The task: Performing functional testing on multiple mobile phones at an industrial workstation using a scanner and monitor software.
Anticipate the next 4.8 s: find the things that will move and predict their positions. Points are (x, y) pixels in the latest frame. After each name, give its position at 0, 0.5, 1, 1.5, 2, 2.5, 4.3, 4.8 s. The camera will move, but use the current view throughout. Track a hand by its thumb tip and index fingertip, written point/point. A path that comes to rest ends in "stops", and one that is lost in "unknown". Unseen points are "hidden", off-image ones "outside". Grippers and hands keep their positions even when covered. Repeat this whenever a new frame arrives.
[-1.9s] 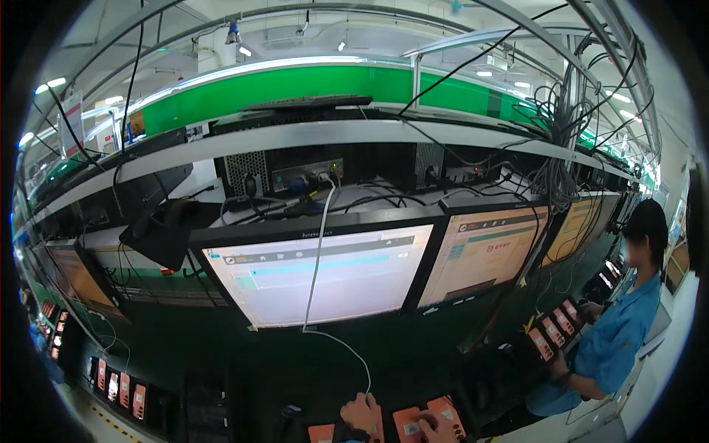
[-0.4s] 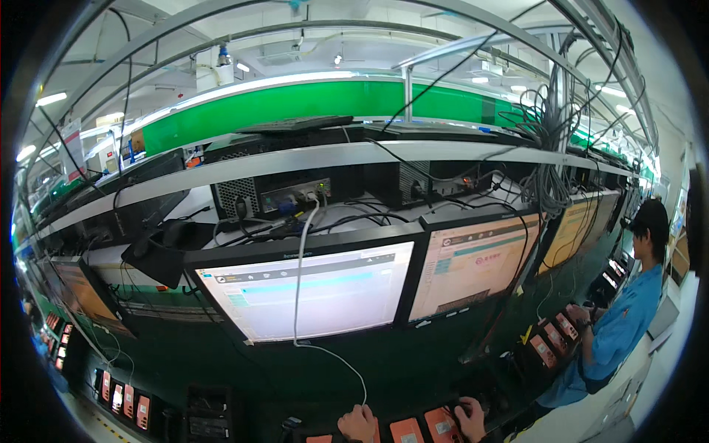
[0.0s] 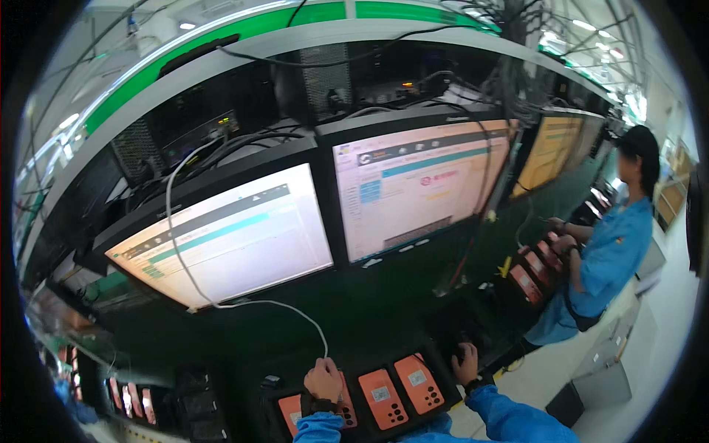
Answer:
white USB cable: (205, 297) (210, 302) (198, 305) (199, 305) (200, 305) (200, 305) (308, 270) (329, 288)
right hand: (455, 357)/(461, 345) (457, 351)/(462, 338) (459, 349)/(463, 337) (459, 348)/(463, 336) (459, 350)/(461, 338) (458, 353)/(460, 339) (363, 401)/(358, 397) (399, 383)/(394, 386)

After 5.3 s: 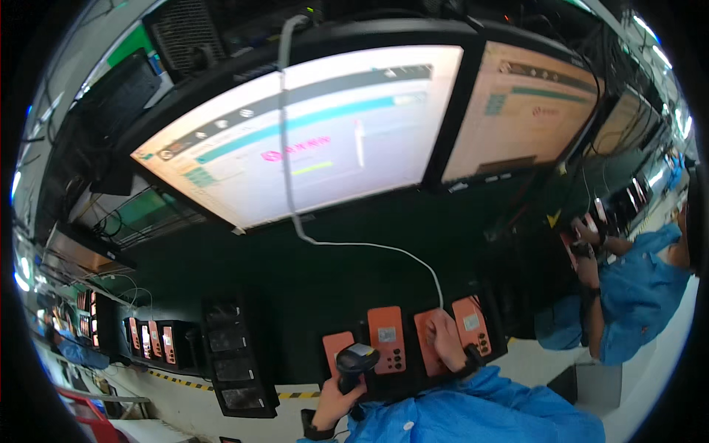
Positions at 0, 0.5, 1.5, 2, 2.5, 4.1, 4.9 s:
white USB cable: (299, 230) (306, 209) (273, 225) (241, 247) (264, 223) stops
orange phone with label: (387, 339) (387, 339) (383, 362) (387, 356) (350, 351) stops
black barcode scanner: (354, 364) (364, 361) (295, 335) (295, 335) (295, 335) hidden hidden
black tray of orange phones: (411, 346) (411, 346) (411, 346) (411, 346) (405, 346) (377, 361) (377, 361)
black barcode scanner: hidden hidden hidden hidden hidden (502, 294) (535, 258)
black USB cable: hidden hidden hidden hidden hidden (445, 266) (472, 265)
left hand: (365, 388)/(357, 380) (371, 386)/(362, 378) (387, 360)/(385, 351) (383, 349)/(382, 336) (323, 373)/(307, 363) (435, 292)/(430, 279) (467, 301)/(465, 291)
right hand: (436, 316)/(426, 324) (411, 320)/(406, 322) (402, 339)/(393, 333) (401, 340)/(395, 329) (485, 327)/(498, 316) (498, 310)/(496, 306) (471, 333)/(461, 338)

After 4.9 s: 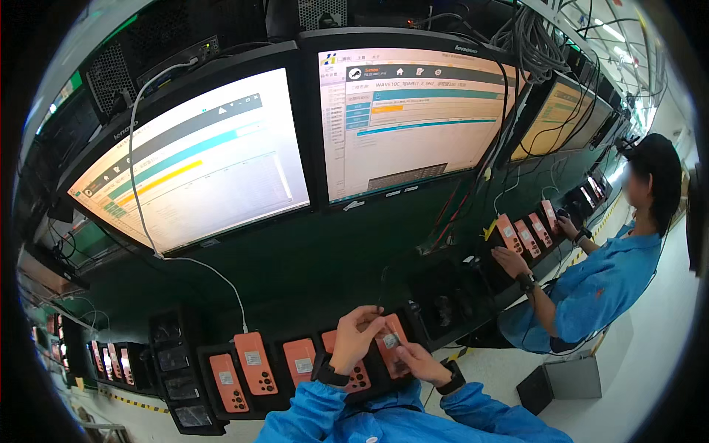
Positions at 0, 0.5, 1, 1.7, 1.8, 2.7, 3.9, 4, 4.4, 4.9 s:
white USB cable: (153, 246) (153, 246) (153, 246) (153, 246) (153, 246) (153, 246) (195, 236) (192, 242) (183, 244) (189, 240)
black barcode scanner: hidden hidden hidden hidden hidden hidden (216, 365) (216, 379) (271, 383) (289, 376)
orange phone with label: (392, 346) (392, 347) (405, 353) (404, 357) (402, 357) (392, 324) hidden hidden hidden hidden
black USB cable: (385, 282) (381, 302) (412, 298) (409, 304) (408, 299) (390, 281) hidden hidden hidden hidden
left hand: (381, 319)/(381, 309) (371, 334)/(367, 323) (401, 352)/(394, 339) (403, 355)/(397, 341) (402, 354)/(395, 339) (230, 387)/(231, 391) (234, 380)/(231, 377) (232, 391)/(231, 389) (285, 401)/(283, 398) (299, 395)/(292, 388)
right hand: (395, 351)/(387, 356) (393, 334)/(404, 326) (411, 327)/(407, 325) (410, 335)/(411, 330) (410, 334)/(411, 330) (392, 353)/(399, 334) (293, 310)/(301, 317) stops

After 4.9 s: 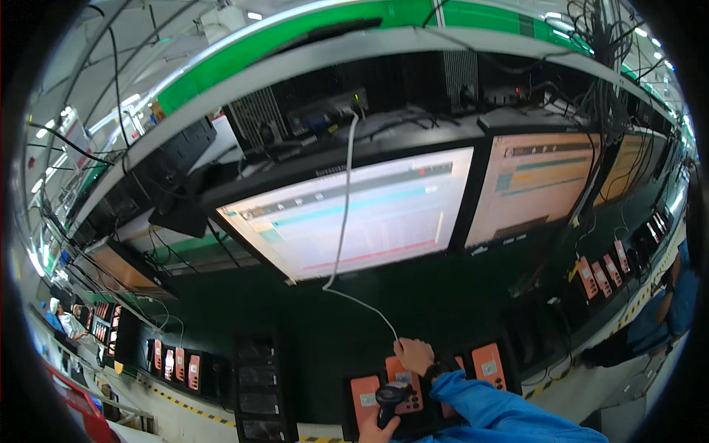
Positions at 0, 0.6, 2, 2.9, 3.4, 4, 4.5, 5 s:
white USB cable: (335, 271) (342, 262) (342, 264) (348, 267) (320, 270) (376, 264) stops
orange phone with label: (404, 382) (404, 382) (404, 382) (405, 392) (411, 395) (403, 384) stops
black barcode scanner: (391, 400) (392, 396) (392, 398) (325, 380) stops
left hand: (395, 418)/(387, 412) (394, 417)/(386, 410) (399, 416)/(393, 410) (362, 387)/(352, 372) (405, 396)/(404, 384) outside outside outside
right hand: (397, 343)/(401, 348) (396, 343)/(401, 348) (396, 344)/(401, 348) (407, 361)/(404, 360) (412, 382)/(409, 379) (405, 370)/(405, 358) outside outside

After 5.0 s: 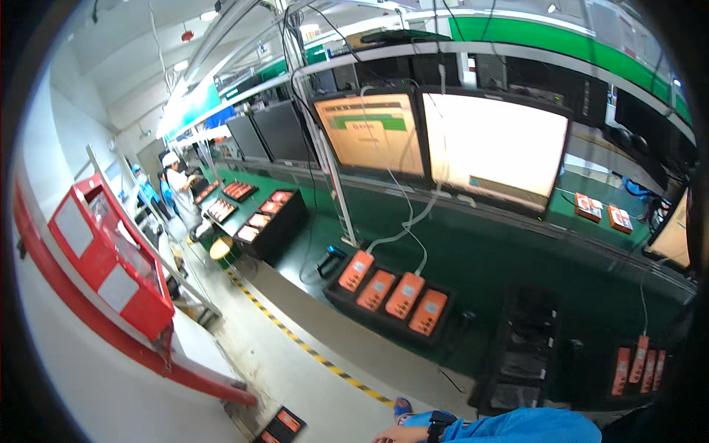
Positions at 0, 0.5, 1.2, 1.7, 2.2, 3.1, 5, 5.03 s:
orange phone with label: (376, 289) (376, 289) (376, 289) (376, 289) (376, 289) (377, 294) (375, 272) (374, 273)
white USB cable: (408, 205) (408, 205) (398, 204) (414, 223) (400, 196) (418, 192) (379, 156) (379, 156)
black and blue barcode scanner: (329, 259) (329, 259) (329, 259) (336, 260) (357, 293) (338, 266) (337, 258) (337, 258)
left hand: outside (322, 383)/(323, 383) (358, 287)/(357, 283) (332, 268)/(329, 261) (356, 303)/(356, 302) (341, 277)/(341, 271) (370, 305)/(375, 296) (373, 308)/(378, 297)
right hand: outside (350, 305)/(352, 300) (384, 253)/(381, 259) (397, 295)/(390, 307) (388, 282)/(391, 290) (382, 291)/(391, 296) (419, 291)/(432, 289) (418, 298)/(431, 296)

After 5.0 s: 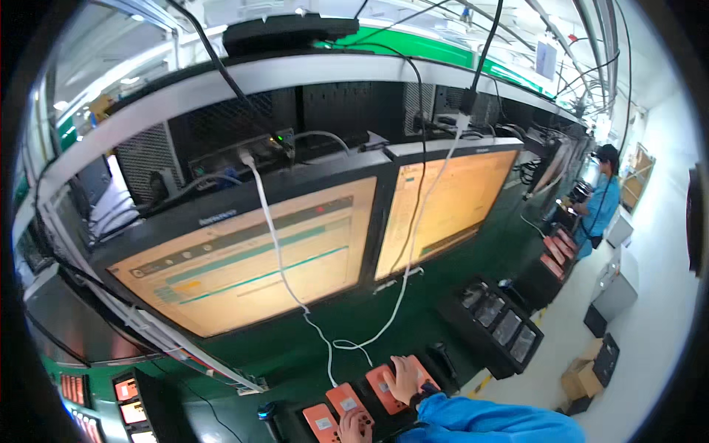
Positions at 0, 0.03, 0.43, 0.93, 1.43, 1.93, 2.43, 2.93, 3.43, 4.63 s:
orange phone with label: (349, 404) (349, 406) (350, 399) (356, 397) (363, 396) (363, 396) (363, 396) (363, 396) (363, 396) hidden
black computer mouse: hidden hidden hidden (522, 133) (506, 128) stops
right hand: (386, 374)/(393, 361) (394, 379)/(401, 367) (550, 338)/(547, 343) (529, 142)/(532, 133) (505, 130)/(503, 122) stops

